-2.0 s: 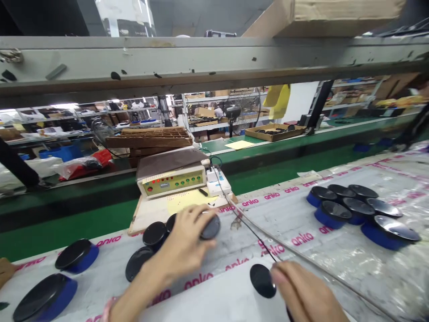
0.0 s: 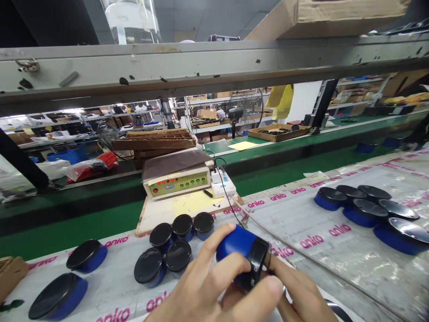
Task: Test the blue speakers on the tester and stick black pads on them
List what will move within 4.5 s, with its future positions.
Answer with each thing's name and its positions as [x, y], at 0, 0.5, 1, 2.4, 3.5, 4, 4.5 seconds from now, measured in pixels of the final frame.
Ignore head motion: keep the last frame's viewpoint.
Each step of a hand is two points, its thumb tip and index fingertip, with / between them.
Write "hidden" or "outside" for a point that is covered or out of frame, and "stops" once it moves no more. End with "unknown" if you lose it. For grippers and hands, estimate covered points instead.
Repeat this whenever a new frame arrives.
black test cable with plug: [236, 217] [250, 226] [263, 234] [212, 203] [196, 199] [191, 194] hidden
blue speaker with black top: [244, 255] [244, 267] [223, 263] [200, 267] stops
blue speaker with black top: [161, 237] [161, 237] [161, 237] [149, 237] [154, 234] [138, 242] [101, 258]
left hand: [245, 282]/[270, 278] [245, 290]/[258, 253] [217, 279]/[231, 239] [163, 246]/[154, 222] [169, 249]/[157, 208] [149, 250]/[134, 216] [144, 286]/[140, 254]

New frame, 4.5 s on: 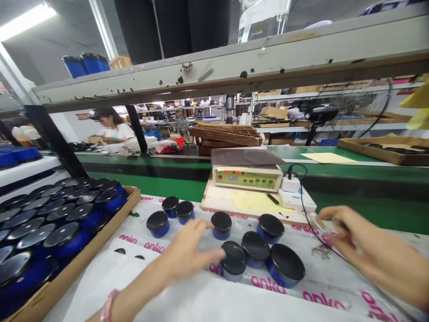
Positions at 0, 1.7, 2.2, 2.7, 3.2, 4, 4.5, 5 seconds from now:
black test cable with plug: hidden [312, 240] [303, 230] [299, 224] [302, 225] [412, 271] [343, 212] [368, 257]
blue speaker with black top: [286, 266] [286, 266] [286, 266] [292, 271] [289, 261] [301, 268] stops
blue speaker with black top: [255, 250] [250, 253] [183, 231] stops
blue speaker with black top: hidden hidden hidden hidden hidden outside [359, 262] [338, 252]
left hand: [217, 250]/[212, 223] [251, 270]/[245, 222] [167, 210]/[167, 199] [168, 199]/[172, 200] [202, 235]/[203, 214] [347, 282]/[347, 266] outside/[346, 233] [303, 217]/[333, 242]

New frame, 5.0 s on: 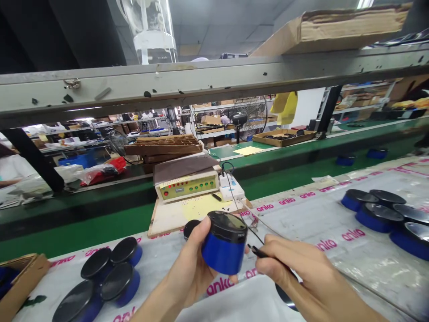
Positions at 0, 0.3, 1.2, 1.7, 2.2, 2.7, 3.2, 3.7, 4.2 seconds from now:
black test cable with plug: [251, 231] [264, 225] [234, 216] [272, 238] [288, 227] [252, 226] [229, 203] [251, 237] [292, 235]
blue speaker with black top: [191, 229] [191, 229] [191, 229] [191, 229] [191, 229] [191, 229] [201, 244] [145, 246] [148, 252]
blue speaker with black top: [198, 266] [198, 266] [198, 266] [198, 266] [198, 266] [198, 266] [198, 266] [198, 266] [218, 257]
blue speaker with black top: [225, 242] [227, 241] [250, 260] [252, 259] [238, 225] stops
left hand: [211, 217]/[238, 227] [237, 250]/[235, 222] [248, 280]/[287, 286] [256, 277]/[265, 235] [237, 231]/[239, 207] [197, 240]/[194, 214] [219, 263]/[201, 207] [155, 253]/[155, 230] [219, 272]/[217, 238]
right hand: [258, 261]/[264, 281] [259, 263]/[274, 286] [264, 270]/[246, 256] [275, 274]/[273, 290] [306, 215]/[323, 236] [226, 261]/[223, 251] [205, 239]/[203, 232] [236, 201]/[236, 198] [289, 195]/[295, 202]

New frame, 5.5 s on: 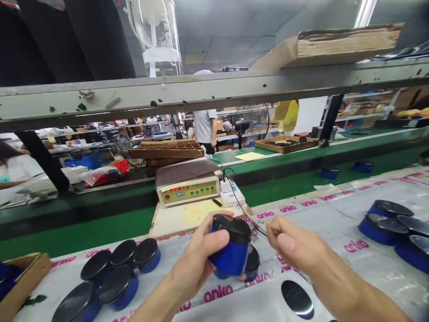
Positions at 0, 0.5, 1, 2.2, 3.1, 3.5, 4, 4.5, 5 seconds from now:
black test cable with plug: [256, 227] [273, 229] [243, 210] [286, 216] [258, 220] [247, 214] [237, 202] [304, 229] [302, 239]
blue speaker with black top: [252, 263] hidden hidden hidden [245, 252] [221, 269] [167, 280] [145, 282] [145, 282]
blue speaker with black top: hidden hidden hidden [220, 265] [220, 265] [220, 265] [220, 265] [222, 271] [239, 268]
blue speaker with black top: [230, 246] [232, 244] [244, 245] [271, 244] [267, 243] stops
blue speaker with black top: [382, 229] [382, 229] [382, 229] [382, 229] hidden hidden hidden [378, 226] [311, 217]
left hand: [233, 235]/[234, 216] [252, 264]/[231, 221] [244, 262]/[270, 265] [281, 264]/[278, 232] [240, 288]/[223, 233] [237, 289]/[227, 236] [172, 291]/[171, 247] [217, 282]/[217, 247] [252, 241]/[253, 231]
right hand: [272, 239]/[262, 251] [259, 260]/[277, 286] [266, 267]/[258, 276] [288, 231]/[293, 240] [249, 261]/[241, 240] [223, 264]/[216, 245] [232, 235]/[232, 225] [332, 211]/[343, 208] [310, 224]/[305, 205]

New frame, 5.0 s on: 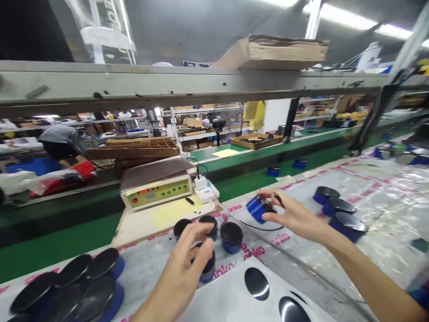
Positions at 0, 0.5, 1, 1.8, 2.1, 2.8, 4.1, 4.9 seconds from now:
black test cable with plug: [258, 228] [204, 222] [206, 218] [210, 217] [211, 224] hidden [229, 222] [215, 247]
blue speaker with black top: [204, 264] [204, 264] [204, 264] [204, 264] [204, 264] [204, 264] [198, 258] [195, 243]
blue speaker with black top: [260, 208] [166, 242] [164, 249] [178, 250] [181, 257] [177, 239] [226, 266] [226, 266]
left hand: [207, 238]/[213, 228] [160, 222]/[186, 227] [156, 228]/[180, 223] [192, 273]/[191, 243] [181, 271]/[197, 275] [175, 253]/[178, 217] [180, 261]/[184, 220] [191, 272]/[173, 220]
right hand: [265, 213]/[262, 197] [210, 243]/[213, 262] [194, 252]/[202, 269] [210, 255]/[204, 272] [208, 259]/[205, 276] unknown

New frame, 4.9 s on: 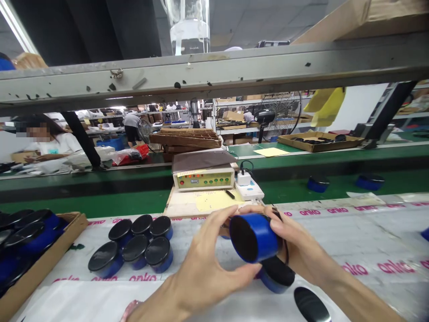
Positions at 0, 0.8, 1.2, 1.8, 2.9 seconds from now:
black test cable with plug: [285, 249] [259, 208] [256, 202] [261, 193] [256, 183]
blue speaker with black top: [255, 237] [237, 250] [162, 185] [153, 182] [156, 183]
yellow sticker sheet: [215, 201] [215, 201] [215, 201] [212, 210] [215, 210]
left hand: [252, 263]/[240, 208] [254, 273]/[249, 222] [181, 194]/[171, 173] [177, 191]/[170, 173] [180, 194]/[176, 175]
right hand: [267, 222]/[254, 216] [246, 236]/[241, 233] [215, 189]/[220, 192] [210, 196]/[211, 194] [212, 194]/[212, 192]

